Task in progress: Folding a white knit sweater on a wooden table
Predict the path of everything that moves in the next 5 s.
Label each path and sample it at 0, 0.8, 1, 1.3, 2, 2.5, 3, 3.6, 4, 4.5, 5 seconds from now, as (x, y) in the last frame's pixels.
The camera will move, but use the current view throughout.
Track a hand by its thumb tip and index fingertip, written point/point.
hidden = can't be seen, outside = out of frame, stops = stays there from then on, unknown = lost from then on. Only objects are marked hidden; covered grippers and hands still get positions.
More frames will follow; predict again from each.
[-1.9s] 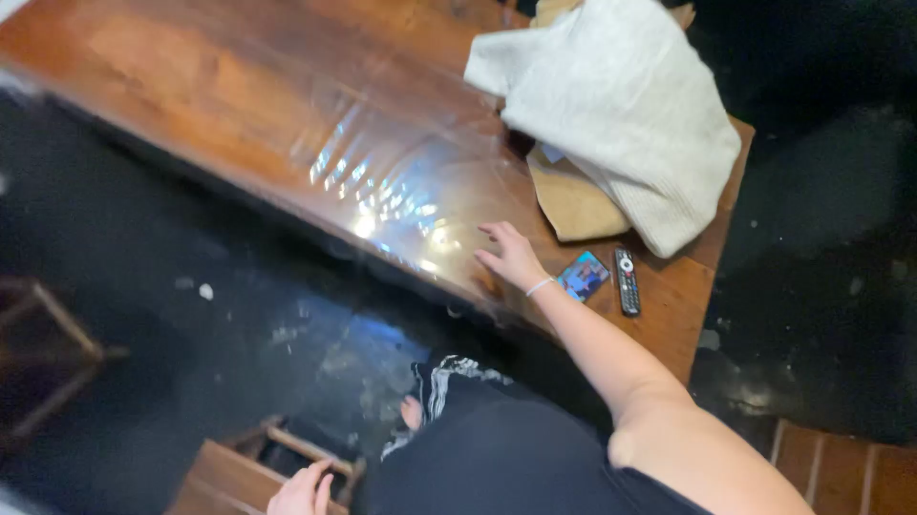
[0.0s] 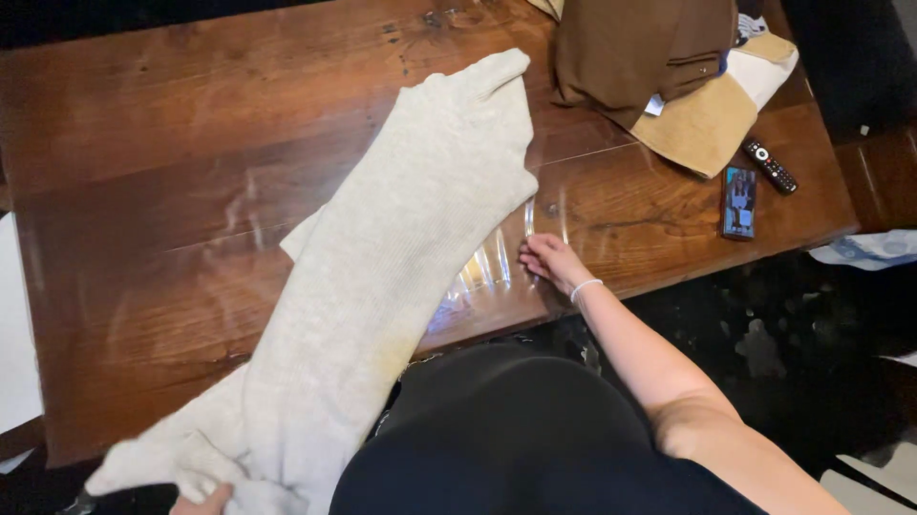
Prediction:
white knit sweater: hidden (413, 274) (427, 258) (406, 300) (353, 457) outside outside outside outside outside (379, 496)
right hand: (528, 237)/(530, 236) (510, 189)/(501, 177) (538, 158)/(538, 142) (473, 214)/(465, 206) (399, 404)/(387, 378) (264, 447)/(251, 428) (368, 433)/(368, 411) (292, 498)/(289, 461) outside (459, 494)/(453, 476) (624, 404)/(622, 393)

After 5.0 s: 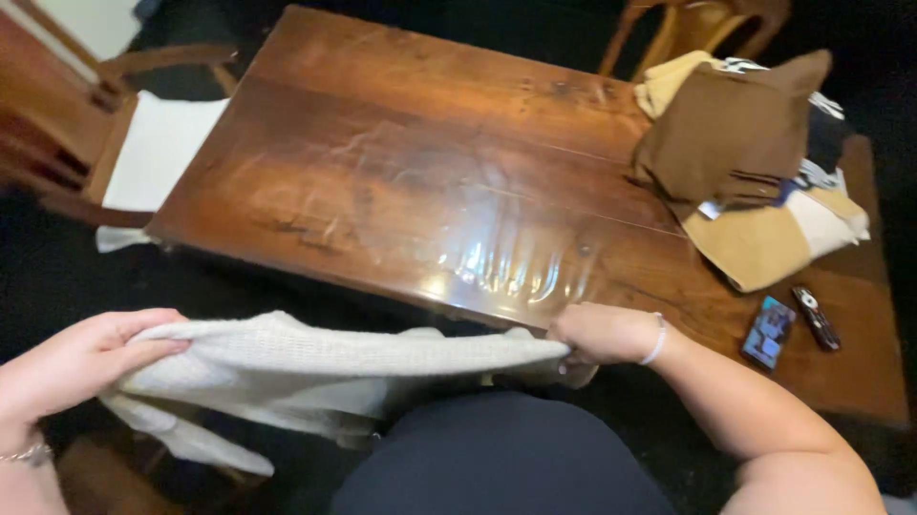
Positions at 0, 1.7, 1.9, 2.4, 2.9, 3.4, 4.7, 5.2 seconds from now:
white knit sweater: (337, 372) (506, 117) (461, 154) (439, 155) (453, 184) (442, 179) (450, 215) (434, 199)
left hand: (185, 347)/(196, 357) outside (342, 26)/(354, 34) (309, 68)/(320, 59) (274, 153)/(269, 135) (302, 227)/(286, 238) (250, 304)/(251, 302) (260, 299)/(260, 300)
right hand: (564, 373)/(567, 362) (350, 165)/(354, 146) (314, 180)/(327, 188) (252, 220)/(253, 200) (416, 253)/(410, 248) (612, 316)/(630, 346) (672, 340)/(682, 348) (692, 323)/(694, 334)

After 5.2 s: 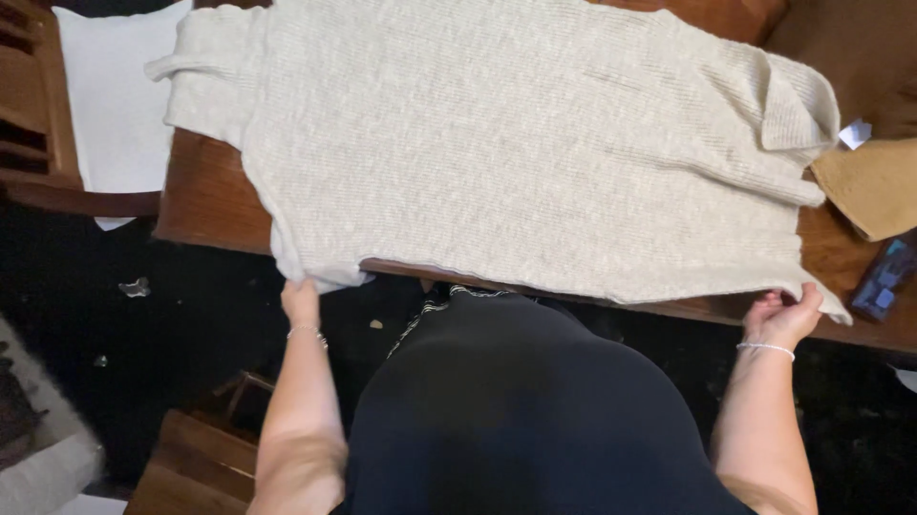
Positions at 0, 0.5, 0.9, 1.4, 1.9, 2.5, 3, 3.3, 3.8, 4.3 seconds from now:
white knit sweater: (494, 143) (498, 121) (504, 114) (502, 111) (496, 95) (482, 100) (509, 120) (503, 115) (495, 138) (492, 155)
left hand: (309, 277)/(306, 274) (225, 179)/(238, 177) (235, 126)/(255, 112) (362, 168)/(345, 168) (354, 107)/(355, 93) (287, 182)/(248, 149) (287, 182)/(252, 187) (270, 150)/(268, 168) (232, 187)/(221, 200) (356, 175)/(334, 147)
right hand: (809, 281)/(809, 292) (820, 234)/(805, 227) (820, 225)/(807, 221) (631, 185)/(636, 181) (437, 61)/(412, 79) (468, 119)/(449, 112) (605, 223)/(603, 233) (721, 255)/(697, 265) (734, 250)/(742, 257) (705, 237)/(726, 223)

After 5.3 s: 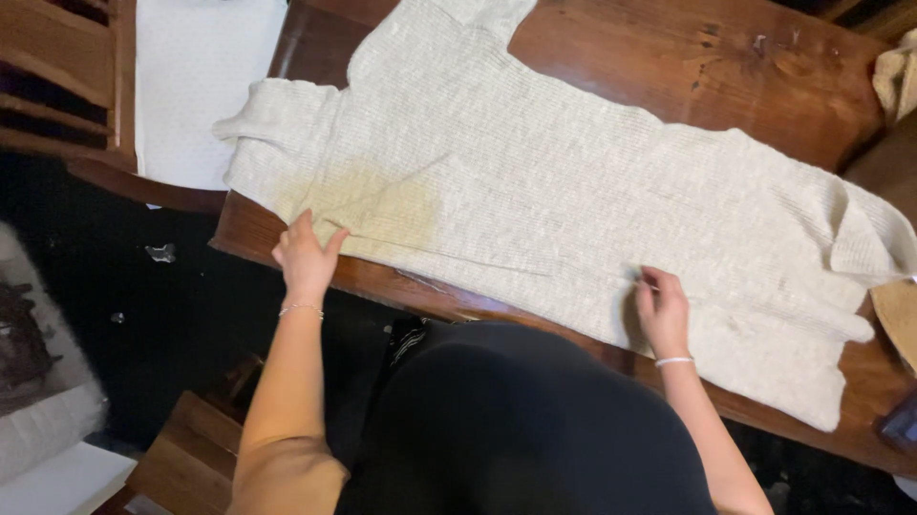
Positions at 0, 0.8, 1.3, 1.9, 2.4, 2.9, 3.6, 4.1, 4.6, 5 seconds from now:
white knit sweater: (552, 215) (548, 211) (546, 205) (548, 206) (565, 210) (570, 215) (555, 203) (554, 204) (545, 201) (545, 197)
left hand: (347, 233)/(309, 211) (322, 227)/(308, 223) (341, 236)/(339, 212) (373, 248)/(385, 224) (328, 168)/(325, 166) (346, 180)/(336, 182) (340, 180)/(331, 189) (336, 176)/(328, 183) (254, 159)/(244, 173) (296, 168)/(287, 177)
right hand: (643, 287)/(645, 269) (555, 246)/(572, 237) (554, 258)/(556, 239) (539, 262)/(539, 250) (525, 227)/(528, 190) (528, 276)/(546, 259) (486, 236)/(505, 239) (567, 260)/(603, 249) stops

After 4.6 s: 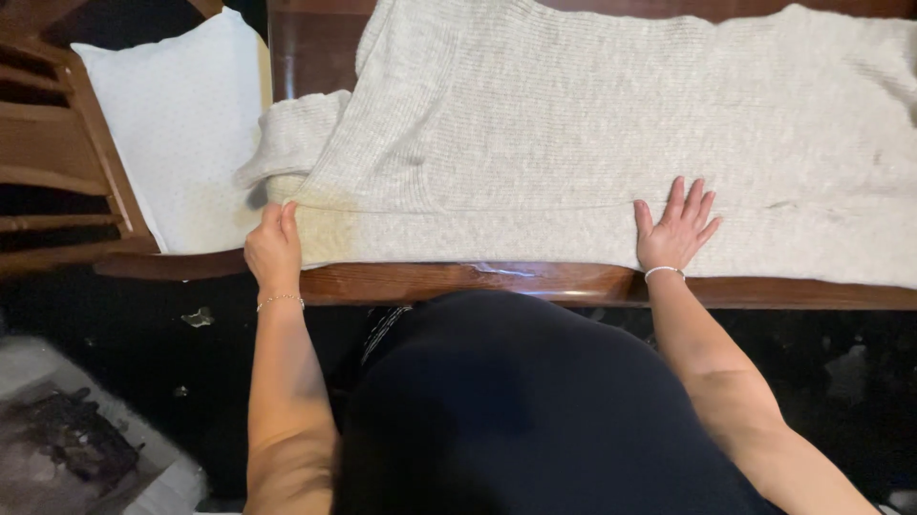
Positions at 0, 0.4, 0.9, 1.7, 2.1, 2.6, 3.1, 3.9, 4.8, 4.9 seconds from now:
white knit sweater: (609, 150) (606, 147) (608, 152) (605, 150) (606, 152) (605, 149) (602, 153) (582, 164) (598, 156) (604, 150)
left hand: (291, 203)/(284, 221) (335, 198)/(327, 210) (368, 197)/(360, 204) (336, 212)/(324, 196) (337, 241)/(341, 233) (332, 240)/(319, 250) (378, 237)/(336, 228) (362, 238)/(347, 233) (378, 252)/(392, 239) (407, 274)/(404, 248)
right hand: (636, 203)/(681, 178) (637, 202)/(679, 178) (632, 208)/(672, 179) (631, 209)/(673, 179) (639, 204)/(676, 177) (636, 205)/(675, 178) (634, 201)/(669, 176) (378, 61)/(384, 58) (583, 166)/(594, 122) (594, 203)/(616, 162)

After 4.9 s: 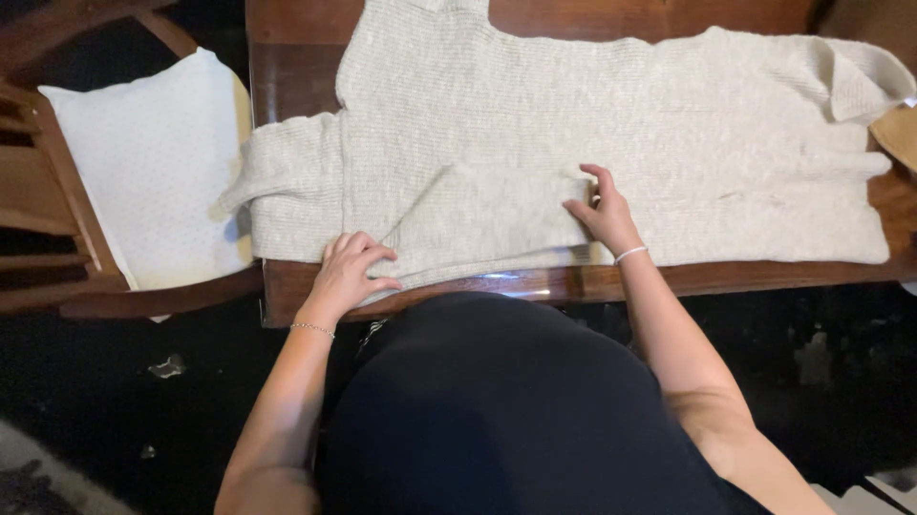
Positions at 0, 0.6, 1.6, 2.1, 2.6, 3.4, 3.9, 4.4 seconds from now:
white knit sweater: (573, 157) (576, 161) (572, 160) (563, 162) (574, 169) (571, 204) (568, 199) (580, 194)
left hand: (399, 286)/(393, 261) (439, 218)/(432, 201) (423, 168)/(408, 137) (372, 36)/(344, 16) outside (331, 175)/(328, 168) (358, 135)/(339, 139) (429, 273)/(434, 263)
right hand: (569, 206)/(584, 167) (589, 222)/(593, 210) (663, 170)/(667, 143) (753, 69)/(756, 29) (760, 84)/(772, 71) (801, 203)/(799, 190) (683, 174)/(681, 164) (499, 220)/(479, 160)

